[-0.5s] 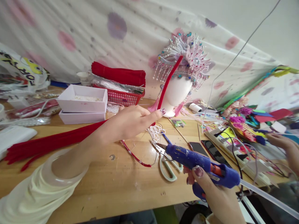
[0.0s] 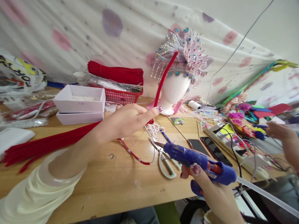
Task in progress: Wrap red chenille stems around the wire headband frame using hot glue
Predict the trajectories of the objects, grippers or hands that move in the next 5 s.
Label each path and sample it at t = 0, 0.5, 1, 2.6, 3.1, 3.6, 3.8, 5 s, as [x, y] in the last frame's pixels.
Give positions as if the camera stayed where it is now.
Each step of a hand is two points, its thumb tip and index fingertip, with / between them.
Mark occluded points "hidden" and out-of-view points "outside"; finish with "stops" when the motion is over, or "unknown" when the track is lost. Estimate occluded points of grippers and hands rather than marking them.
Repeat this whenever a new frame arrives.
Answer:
blue hot glue gun: [199, 164] [199, 168] [198, 172] [195, 177] [194, 178] [193, 180] [192, 180] [187, 141]
right hand: [185, 159]/[187, 176] [186, 164]/[185, 174] [185, 169]/[184, 174] [182, 174]/[185, 185] [181, 174]/[183, 188] [180, 178]/[173, 186] [179, 178]/[171, 184] [184, 164]/[193, 171]

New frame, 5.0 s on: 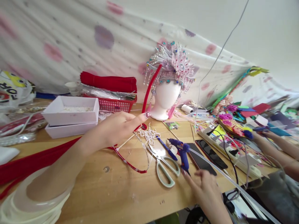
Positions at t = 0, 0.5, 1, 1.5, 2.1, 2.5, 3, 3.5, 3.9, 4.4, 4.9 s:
wire headband frame: hidden [132, 153] [130, 148] [131, 145] [129, 147] [129, 148] [128, 148] [128, 147] [129, 146] [129, 145] [139, 154]
red chenille stem: hidden [167, 128] [148, 141] [145, 142] [149, 139] [147, 140] [147, 141] [147, 140] [146, 140] [144, 137] [151, 126]
right hand: [181, 170]/[191, 177] [177, 148]/[169, 128] [169, 153]/[163, 155] [162, 154]/[162, 160] [169, 153]/[166, 158] [160, 155]/[160, 157] [159, 162]/[158, 162] [155, 162]/[155, 164] [154, 161]/[154, 163] [150, 159]/[150, 160] [166, 150]/[166, 150]

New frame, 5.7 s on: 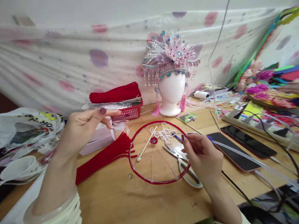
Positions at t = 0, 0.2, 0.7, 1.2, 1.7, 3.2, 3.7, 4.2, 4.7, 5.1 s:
wire headband frame: [160, 152] [158, 153] [158, 154] [164, 168] [168, 171] [165, 174] [165, 174] [163, 180] [162, 179] [161, 177]
red chenille stem: [161, 121] [160, 123] [159, 124] [160, 130] [163, 132] [159, 136] [159, 135] [159, 141] [159, 141] [157, 140]
left hand: [106, 108]/[115, 118] [117, 116]/[122, 106] [136, 146]/[139, 130] [135, 163]/[143, 133] [138, 168]/[146, 139] [140, 166]/[144, 132] [142, 157]/[144, 125] [137, 163]/[150, 144] [139, 164]/[142, 132] [111, 122]/[116, 141]
right hand: [183, 139]/[184, 138] [183, 140]/[183, 138] [184, 142]/[184, 141] [190, 145]/[192, 146] [193, 146]/[197, 150] [192, 151]/[196, 156] [193, 153]/[195, 154] [193, 154]/[194, 156] [188, 152]/[187, 154] [186, 150]/[185, 150]

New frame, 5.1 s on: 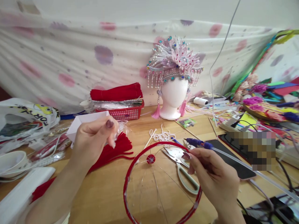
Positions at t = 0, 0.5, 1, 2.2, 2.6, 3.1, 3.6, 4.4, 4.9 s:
wire headband frame: [162, 182] [161, 189] [158, 190] [159, 195] [159, 197] [158, 198] [157, 193] [158, 172] [154, 179]
red chenille stem: [159, 143] [155, 154] [151, 160] [152, 165] [149, 163] [148, 165] [146, 158] [154, 137] [150, 143]
left hand: [118, 122]/[121, 141] [147, 149]/[153, 141] [150, 157]/[153, 146] [153, 156]/[156, 149] [153, 158]/[153, 153] [154, 158]/[151, 155] [144, 136]/[146, 146] [137, 139]/[137, 118] [135, 126]/[150, 132]
right hand: [189, 155]/[188, 156] [187, 157]/[185, 158] [177, 149]/[176, 152] [180, 155]/[177, 155] [176, 154]/[174, 155] [177, 155]/[173, 157] [176, 153]/[174, 153] [182, 148]/[181, 149] [179, 149]/[179, 150]

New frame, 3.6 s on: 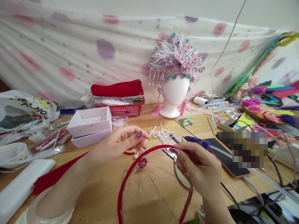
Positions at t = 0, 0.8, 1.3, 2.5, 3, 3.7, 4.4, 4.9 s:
wire headband frame: [155, 185] [156, 166] [153, 172] [153, 181] [152, 182] stops
red chenille stem: [146, 152] [154, 133] [150, 139] [148, 154] stops
left hand: [145, 131]/[146, 141] [138, 133]/[138, 114] [136, 121]/[150, 128] [140, 129]/[153, 150] [142, 130]/[155, 150] [143, 129]/[155, 150] [143, 134]/[156, 153] [140, 135]/[156, 152]
right hand: [175, 149]/[173, 149] [181, 144]/[180, 145] [178, 145]/[177, 146] [176, 151]/[177, 150] [176, 151]/[177, 151] [176, 151]/[176, 151] [177, 151]/[174, 151] [179, 151]/[177, 160]

